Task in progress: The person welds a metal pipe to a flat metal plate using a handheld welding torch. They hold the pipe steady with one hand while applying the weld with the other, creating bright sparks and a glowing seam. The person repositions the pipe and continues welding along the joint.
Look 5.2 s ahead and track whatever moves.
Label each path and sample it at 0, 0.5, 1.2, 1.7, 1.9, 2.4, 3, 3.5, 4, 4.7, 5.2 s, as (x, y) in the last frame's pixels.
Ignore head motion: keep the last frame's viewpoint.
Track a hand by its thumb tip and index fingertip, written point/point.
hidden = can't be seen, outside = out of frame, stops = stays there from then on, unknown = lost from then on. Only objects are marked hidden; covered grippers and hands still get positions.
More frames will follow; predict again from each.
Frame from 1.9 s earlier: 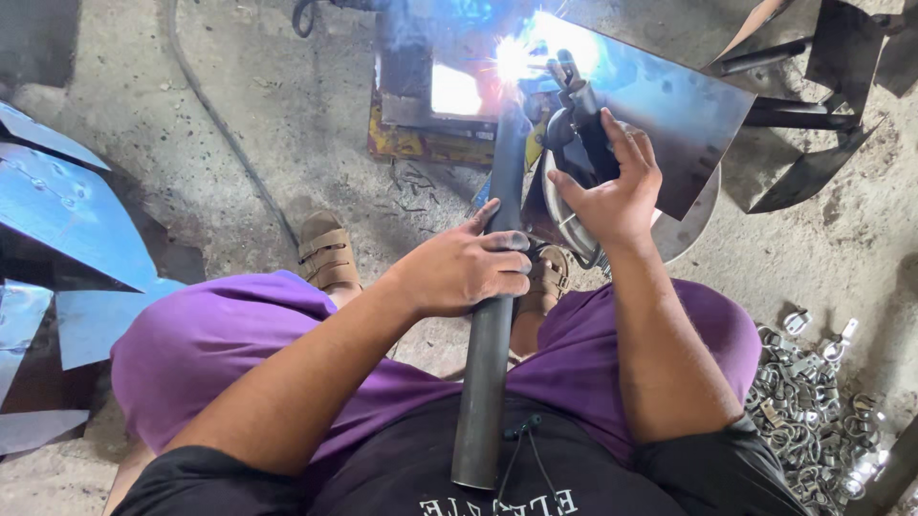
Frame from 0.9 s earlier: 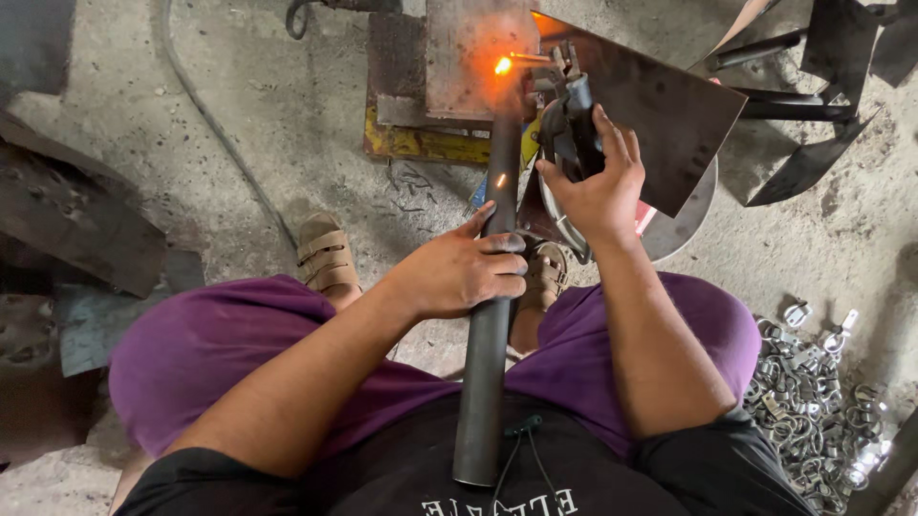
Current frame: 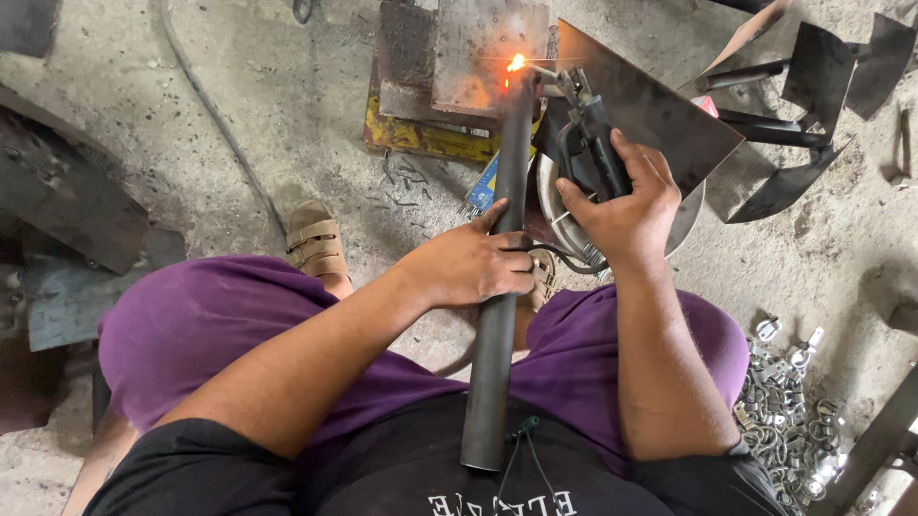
metal pipe with attached plate (hoe): (511, 181) (510, 183) (508, 182) (508, 180) (508, 181) (506, 180) (505, 176) (504, 177) (504, 176) (479, 148) (491, 158)
left hand: (512, 286)/(526, 287) (508, 287)/(523, 286) (505, 291)/(519, 285) (503, 289)/(519, 286) (497, 290)/(516, 283) (504, 288)/(521, 283) (490, 284)/(513, 279) (494, 285)/(514, 277) (490, 291)/(514, 280) (481, 256)/(499, 241) (486, 265)/(511, 252)

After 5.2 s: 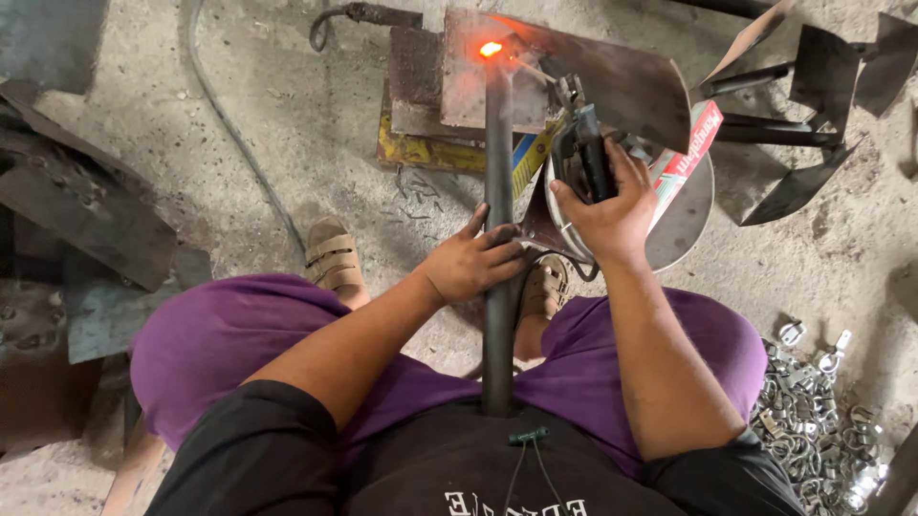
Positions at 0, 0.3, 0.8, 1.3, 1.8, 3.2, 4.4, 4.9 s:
black welding electrode holder: (590, 143) (569, 142) (555, 142) (554, 143) (551, 144) (549, 146) (575, 135) (577, 136)
right hand: (557, 186)/(607, 140) (542, 187)/(589, 137) (532, 187)/(572, 135) (532, 188)/(573, 137) (536, 192)/(569, 141) (537, 192)/(568, 138) (551, 181)/(591, 132) (556, 178)/(590, 132)

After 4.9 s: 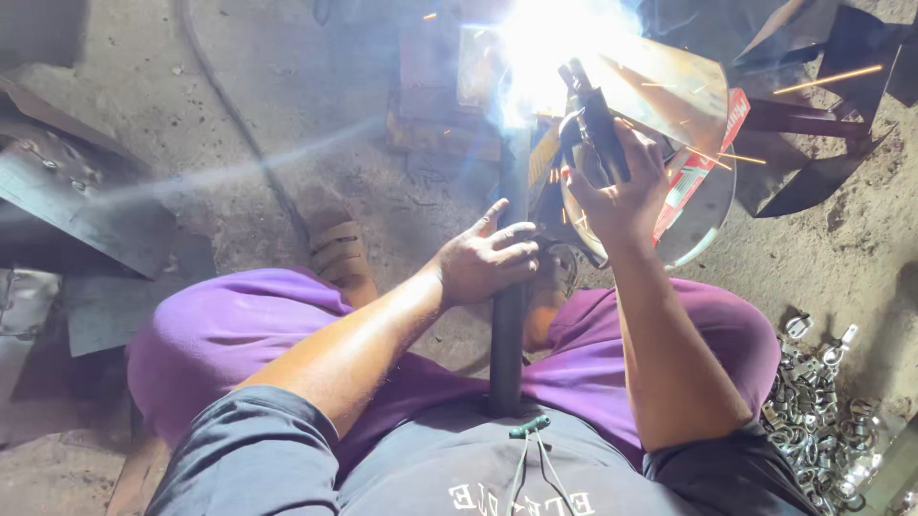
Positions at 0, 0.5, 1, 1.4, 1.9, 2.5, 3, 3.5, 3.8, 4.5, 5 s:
metal pipe with attached plate (hoe): (514, 158) (514, 156) (515, 157) (515, 157) (509, 153) (512, 151) (511, 178) (510, 179) (510, 179) (509, 179) (514, 157)
black welding electrode holder: (598, 126) (600, 125) (599, 122) (595, 126) (616, 127) (597, 120) (528, 140) (523, 133) (522, 131) (521, 130) (574, 117)
left hand: (514, 274)/(531, 266) (514, 273)/(531, 265) (516, 272)/(535, 262) (511, 275)/(534, 264) (499, 263)/(530, 244) (496, 246)/(520, 203) (505, 254)/(488, 209) (518, 259)/(484, 207) stops
right hand: (573, 170)/(613, 122) (572, 170)/(614, 121) (570, 170)/(613, 121) (566, 172)/(611, 122) (578, 173)/(633, 119) (599, 150)/(593, 124) (546, 185)/(553, 153) (536, 178)/(545, 150) (533, 176)/(542, 145) (533, 174)/(540, 146) (575, 147)/(566, 137)

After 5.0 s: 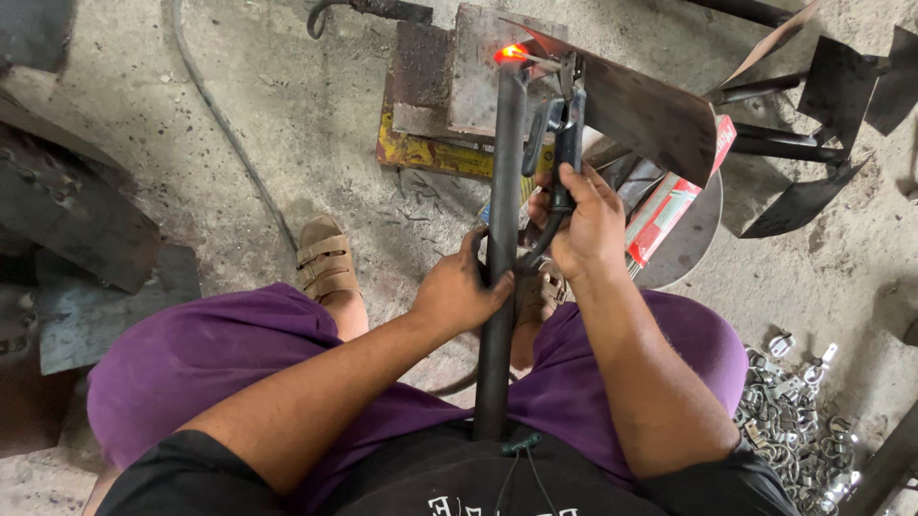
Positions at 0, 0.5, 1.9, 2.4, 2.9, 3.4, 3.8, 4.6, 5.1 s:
metal pipe with attached plate (hoe): (506, 178) (507, 178) (502, 198) stops
black welding electrode holder: (567, 140) (562, 132) (512, 148) (523, 150) (524, 158) (517, 147) (522, 148) (511, 144) (523, 144)
right hand: (567, 170)/(558, 160) (564, 163)/(555, 151) (524, 196)/(541, 155) (527, 193)/(544, 153) (523, 185)/(532, 150) (524, 189)/(542, 149) (526, 189)/(545, 150) (519, 190)/(538, 148) (525, 184)/(545, 146)

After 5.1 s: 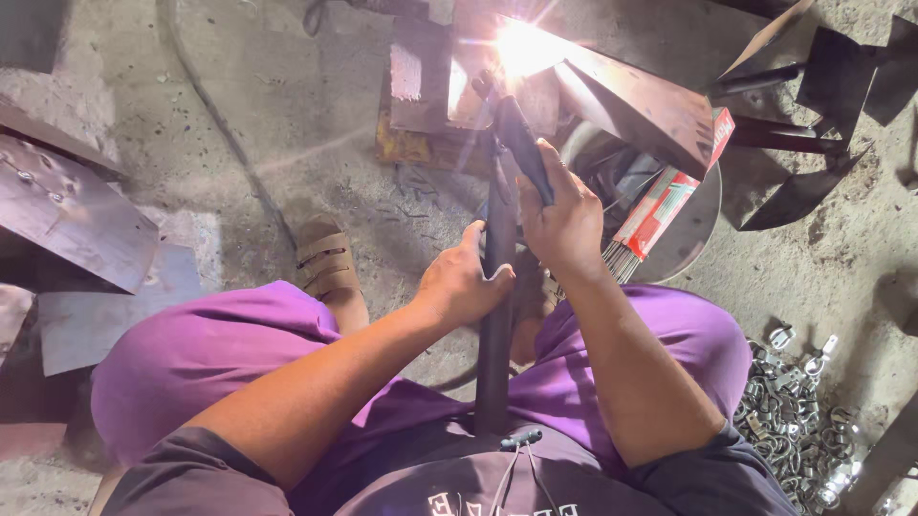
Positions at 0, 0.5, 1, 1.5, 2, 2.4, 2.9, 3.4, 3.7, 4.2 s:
metal pipe with attached plate (hoe): (502, 189) (500, 185) (497, 196) (499, 176) (532, 156) (481, 77) (382, 44) (381, 65) (381, 81) (380, 95)
black welding electrode holder: (521, 139) (491, 152) (516, 154) (835, 174) (860, 198) (819, 193) (810, 212) (677, 171) (654, 143) (634, 169)
left hand: (506, 273)/(471, 221) (480, 252)/(483, 211) (473, 315)/(509, 305) (487, 313)/(507, 310) (548, 272)/(550, 263) (445, 92)/(436, 62) outside outside (200, 8)/(188, 3) (196, 25)/(183, 13)
right hand: (524, 179)/(543, 141) (508, 198)/(523, 153) (534, 205)/(550, 161) (825, 247)/(768, 204) (844, 248)/(805, 223) (816, 239)/(790, 218) (786, 233)/(772, 223) (680, 201)/(700, 172) (666, 174)/(684, 148) (647, 193)/(662, 174)

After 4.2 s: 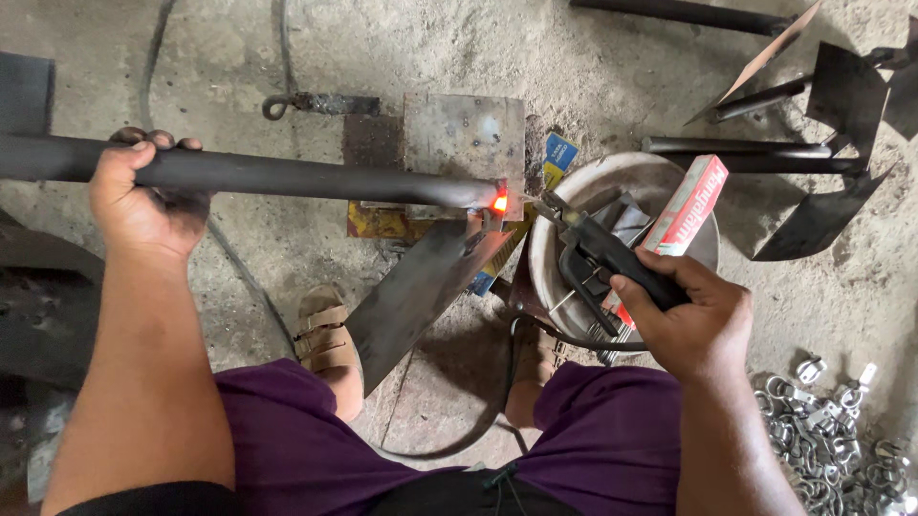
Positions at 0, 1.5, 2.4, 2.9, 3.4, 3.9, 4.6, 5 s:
left hand: (144, 151)/(132, 141) (127, 140)/(116, 129) (129, 142)/(120, 137) (128, 145)/(119, 136) (128, 141)/(122, 132) (124, 141)/(117, 133) (124, 140)/(122, 134) (130, 137)/(124, 134)
right hand: (624, 279)/(639, 256) (622, 291)/(643, 274) (613, 293)/(635, 271) (612, 295)/(633, 269) (632, 288)/(653, 267) (617, 294)/(637, 274) (629, 290)/(645, 275) (633, 288)/(652, 271)

